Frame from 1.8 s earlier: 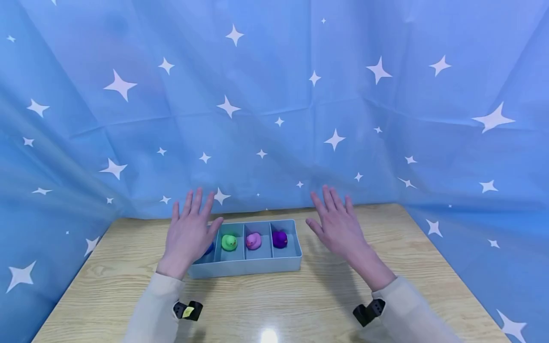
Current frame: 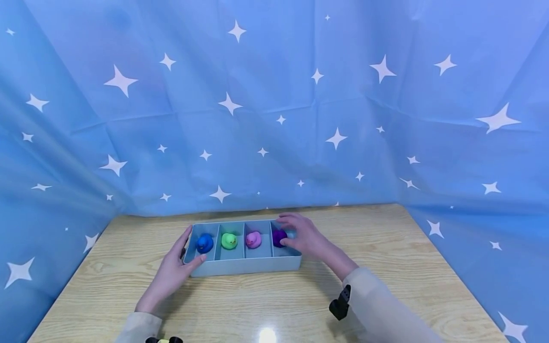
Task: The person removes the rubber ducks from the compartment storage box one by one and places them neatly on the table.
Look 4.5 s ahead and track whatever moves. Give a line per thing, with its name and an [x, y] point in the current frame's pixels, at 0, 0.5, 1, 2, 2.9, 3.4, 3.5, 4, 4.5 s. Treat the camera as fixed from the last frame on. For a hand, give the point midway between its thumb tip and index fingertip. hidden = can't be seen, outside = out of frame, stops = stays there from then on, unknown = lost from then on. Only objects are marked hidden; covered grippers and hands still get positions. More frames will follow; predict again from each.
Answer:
purple rubber duck: [280, 237] [280, 237] [280, 237] [280, 237] [280, 240] [281, 241] [281, 239] [283, 228] [297, 223]
right hand: [286, 232] [284, 236] [285, 238] [286, 238] [285, 241] [283, 239] [283, 238] [288, 228] [302, 223]

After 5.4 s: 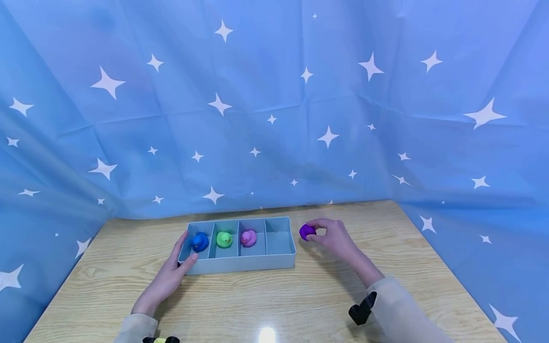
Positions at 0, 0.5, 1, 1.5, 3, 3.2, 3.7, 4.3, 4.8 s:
right hand: [314, 232] [314, 240] [314, 243] [314, 244] [281, 228] [270, 229] [254, 234] stops

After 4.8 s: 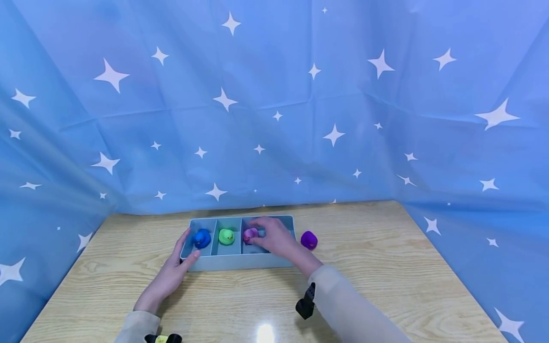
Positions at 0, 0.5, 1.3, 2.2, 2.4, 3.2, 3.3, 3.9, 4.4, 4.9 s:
pink rubber duck: [250, 235] [250, 235] [250, 236] [249, 240] [249, 242] [249, 242] [249, 241] [251, 237] [260, 231] [263, 228]
right hand: [255, 233] [255, 237] [253, 237] [251, 240] [251, 240] [251, 238] [251, 237] [255, 234] [265, 228] [268, 226]

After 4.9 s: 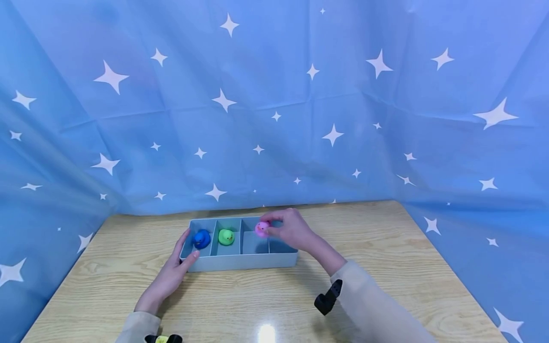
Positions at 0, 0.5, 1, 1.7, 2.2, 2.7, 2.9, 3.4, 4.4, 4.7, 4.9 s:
pink rubber duck: [262, 229] [273, 226] [288, 230] [308, 231] [318, 232] [329, 232] [329, 235] [329, 241] stops
right hand: [268, 227] [278, 224] [294, 227] [315, 228] [326, 229] [336, 230] [336, 234] [335, 239] stops

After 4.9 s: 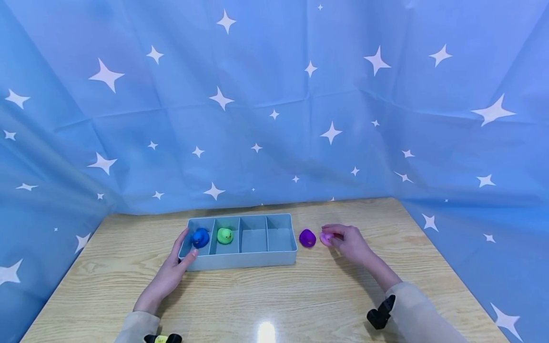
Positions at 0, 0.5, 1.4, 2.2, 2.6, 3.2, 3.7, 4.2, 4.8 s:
right hand: [333, 237] [332, 230] [307, 229] [281, 234] [266, 236] [245, 238] [239, 238] [239, 234] [234, 229]

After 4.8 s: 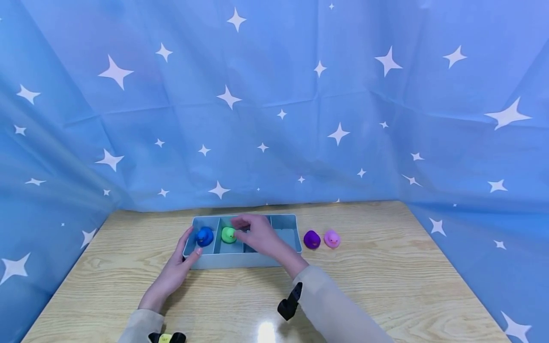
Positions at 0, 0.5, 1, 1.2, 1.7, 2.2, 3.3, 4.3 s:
right hand: [238, 229] [231, 228] [233, 231] [233, 230] [233, 231] [236, 232] [231, 242] [230, 241]

